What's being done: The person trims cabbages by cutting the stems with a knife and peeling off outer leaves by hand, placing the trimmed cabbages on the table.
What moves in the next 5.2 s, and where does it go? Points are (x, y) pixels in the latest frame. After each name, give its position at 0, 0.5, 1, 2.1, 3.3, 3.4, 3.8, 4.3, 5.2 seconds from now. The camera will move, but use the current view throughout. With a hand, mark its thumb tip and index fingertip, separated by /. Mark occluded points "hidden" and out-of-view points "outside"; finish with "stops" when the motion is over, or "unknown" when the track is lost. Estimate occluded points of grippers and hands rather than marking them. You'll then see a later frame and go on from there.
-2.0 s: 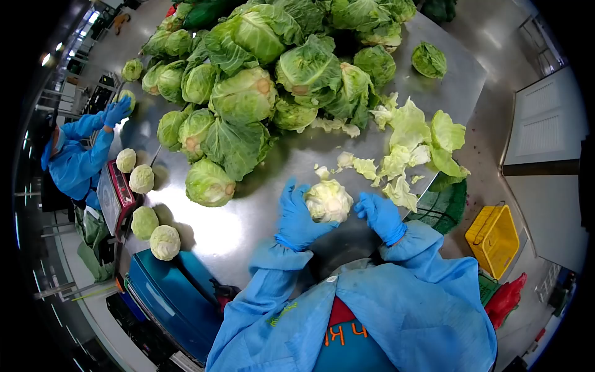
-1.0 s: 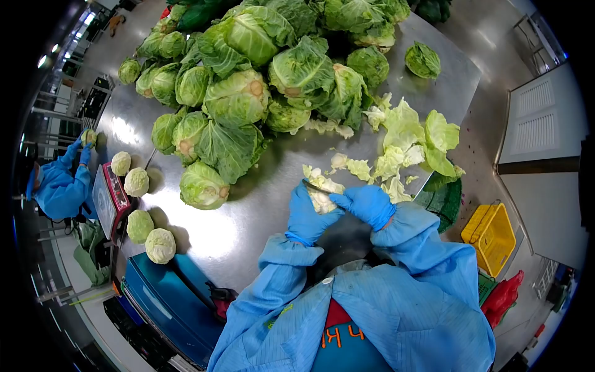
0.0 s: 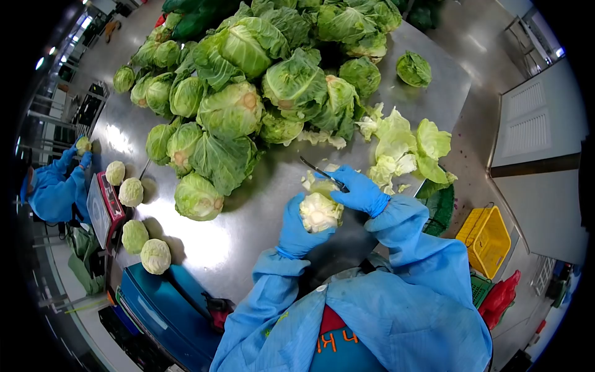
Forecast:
pale peeled cabbage: (320, 211) (326, 239) (329, 232) (293, 203) (294, 220) (289, 221) (263, 218) (279, 204) (319, 215)
wooden-handled knife: (327, 177) (359, 172) (440, 183) (354, 199) (329, 183) (334, 167) (346, 175) (359, 184) (334, 210)
pile of loose cabbage leaves: (405, 149) (405, 149) (405, 149) (405, 149) (405, 149) (405, 149) (406, 143) (403, 135) (403, 135)
left hand: (333, 232)/(304, 196) (309, 237)/(331, 217) (322, 233)/(330, 211) (261, 212)/(286, 188) (294, 237)/(291, 199) (264, 225)/(288, 202) (246, 210)/(283, 198) (254, 205)/(280, 190) (334, 232)/(304, 201)
right hand: (328, 193)/(320, 171) (353, 206)/(348, 197) (421, 202)/(416, 197) (333, 220)/(334, 207) (318, 194)/(317, 208) (326, 182)/(323, 169) (392, 171)/(394, 155) (351, 203)/(351, 182) (346, 228)/(350, 229)

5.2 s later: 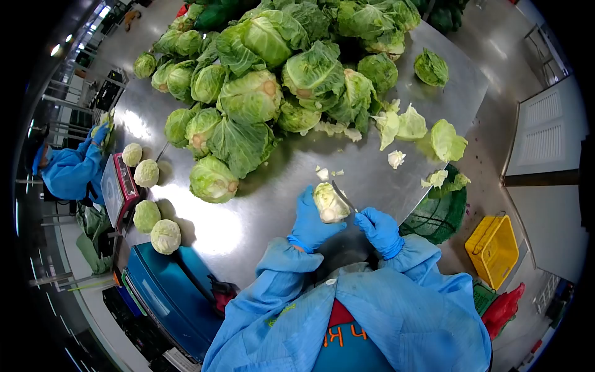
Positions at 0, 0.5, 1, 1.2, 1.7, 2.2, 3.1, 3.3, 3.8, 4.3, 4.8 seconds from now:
pale peeled cabbage: (331, 203) (336, 196) (336, 195) (334, 195) (338, 194) (332, 198) (321, 216) (322, 216) (322, 219) (319, 218) (322, 208)
wooden-handled knife: (346, 200) (340, 200) (333, 190) (332, 190) (342, 168) (340, 182) (339, 197) (329, 186) (395, 149) (320, 185) hidden
left hand: (344, 221)/(317, 188) (349, 214)/(322, 183) (349, 213)/(323, 182) (349, 212)/(324, 182) (350, 208)/(328, 186) (344, 204)/(320, 181) (335, 228)/(303, 198) (334, 228)/(303, 198) (330, 237)/(302, 203) (325, 248)/(301, 205) (333, 230)/(309, 193)
right hand: (356, 218)/(360, 219) (352, 214)/(360, 214) (345, 201)/(353, 208) (344, 202)/(355, 207) (342, 190)/(350, 175) (339, 196)/(346, 188) (330, 209)/(332, 203) (336, 205)/(338, 197) (387, 164)/(396, 148) (330, 200)/(324, 189) (359, 197)/(361, 174)

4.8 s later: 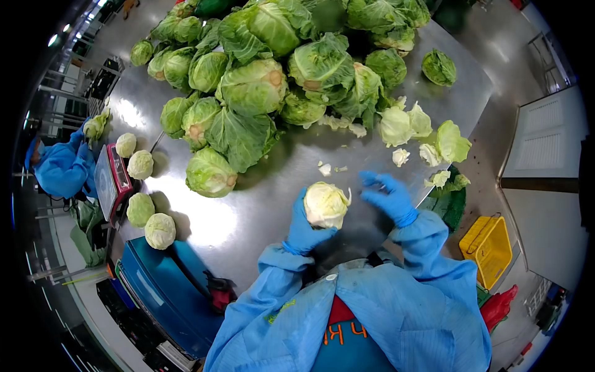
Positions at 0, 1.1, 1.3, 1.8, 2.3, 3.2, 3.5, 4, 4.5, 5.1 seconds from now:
pale peeled cabbage: (325, 206) (326, 208) (328, 203) (328, 202) (336, 194) (340, 197) (340, 195) (335, 201) (271, 208) (219, 230)
wooden-handled knife: hidden (335, 189) (344, 230) (342, 216) (341, 204) (346, 203) (350, 199) (383, 157) (336, 215) (379, 162)
left hand: (337, 229)/(312, 189) (338, 231)/(334, 194) (347, 222)/(333, 191) (335, 221)/(313, 179) (351, 210)/(332, 182) (354, 214)/(323, 180) (356, 210)/(330, 182) (350, 213)/(321, 178) (259, 218)/(285, 196) (195, 252)/(204, 231)
right hand: (364, 195)/(366, 172) (342, 212)/(338, 189) (340, 250)/(330, 235) (361, 201)/(367, 201) (354, 217)/(368, 216) (361, 218)/(372, 217) (361, 213)/(373, 213) (390, 159)/(380, 182) (332, 228)/(323, 228) (364, 165)/(362, 163)

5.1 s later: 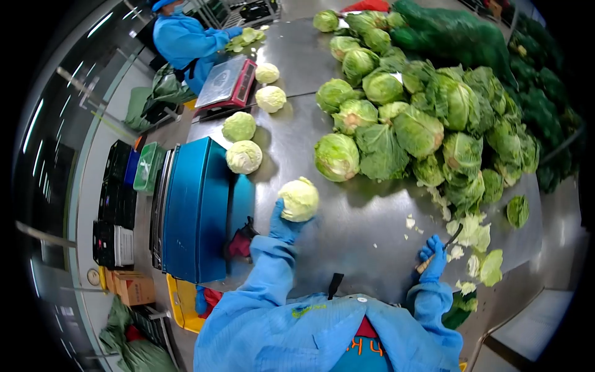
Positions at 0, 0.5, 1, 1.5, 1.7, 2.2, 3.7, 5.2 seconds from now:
pale peeled cabbage: (298, 200) (240, 188) (239, 186) (241, 194) stops
wooden-handled knife: (446, 245) (444, 241) (444, 240) (445, 238) (442, 240) hidden (430, 248) hidden
light green cabbage: (337, 157) (337, 157) (337, 157) (338, 159) (345, 193) (412, 265) (419, 256) (404, 248)
left hand: (277, 198)/(295, 190) (247, 188)/(225, 179) (254, 182)/(226, 176) (350, 145)/(348, 138) (352, 180)/(351, 169) (422, 254)/(415, 230) (420, 275)/(440, 234) (413, 275)/(412, 229)
right hand: (437, 239)/(434, 237) (432, 240)/(431, 238) (433, 240)/(431, 238) (433, 241)/(431, 238) (431, 241)/(429, 238) (435, 264)/(434, 257) (425, 262)/(425, 259) (418, 256)/(431, 240)

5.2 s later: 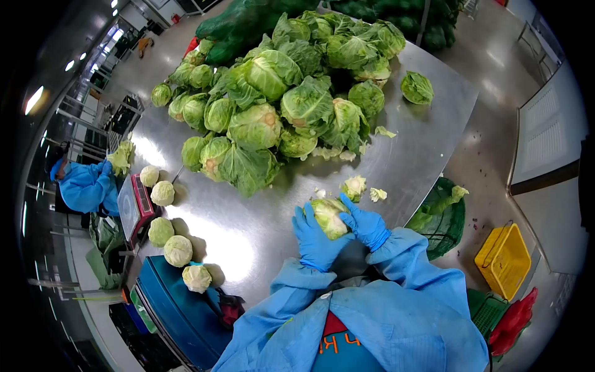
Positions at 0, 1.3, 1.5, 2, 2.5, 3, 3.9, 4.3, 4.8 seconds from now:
wooden-handled knife: hidden (360, 205) (348, 199) hidden hidden hidden (313, 204) (330, 205) (349, 206)
light green cabbage: (327, 219) (311, 215) (321, 210) (329, 207) (335, 213) (343, 215) (328, 233) (326, 223) (336, 223)
left hand: (350, 235)/(307, 205) (305, 213)/(284, 192) (331, 215)/(302, 184) (349, 224)/(311, 190) (352, 230)/(315, 196) (360, 234)/(327, 197) (336, 248)/(308, 217) (321, 225)/(300, 197) (342, 245)/(327, 200)
right hand: (339, 217)/(342, 194) (361, 223)/(358, 208) (347, 213)/(352, 196) (339, 209)/(345, 188) (357, 206)/(360, 210) (352, 193)/(361, 187) (321, 212)/(324, 203) (366, 206)/(370, 199) (346, 228)/(349, 213)

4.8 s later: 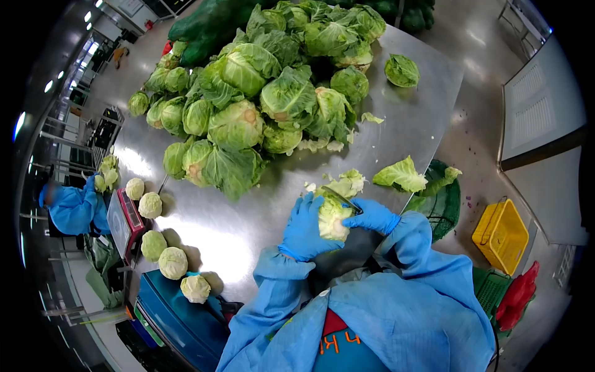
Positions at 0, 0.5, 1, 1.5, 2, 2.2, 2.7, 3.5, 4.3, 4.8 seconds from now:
wooden-handled knife: (342, 199) (340, 210) (336, 224) (340, 173) (333, 197) (329, 208) hidden hidden hidden hidden
light green cabbage: (331, 219) (331, 218) (328, 217) (298, 231) (316, 217) (323, 216) (326, 212) (306, 239) stops
left hand: (340, 241)/(319, 196) (347, 235)/(315, 198) (346, 229)/(312, 195) (306, 255)/(272, 218) (332, 234)/(288, 204) (342, 231)/(297, 199) (349, 225)/(304, 197) (322, 268)/(280, 231) (320, 254)/(286, 218) (311, 258)/(289, 216)
right hand: (342, 223)/(343, 206) (407, 198)/(415, 185) (340, 254)/(339, 248) (326, 184)/(324, 176) (370, 212)/(366, 215) (339, 220)/(348, 225) (338, 209)/(349, 212) (359, 175)/(374, 157) (326, 208)/(320, 187) (347, 176)/(343, 164)

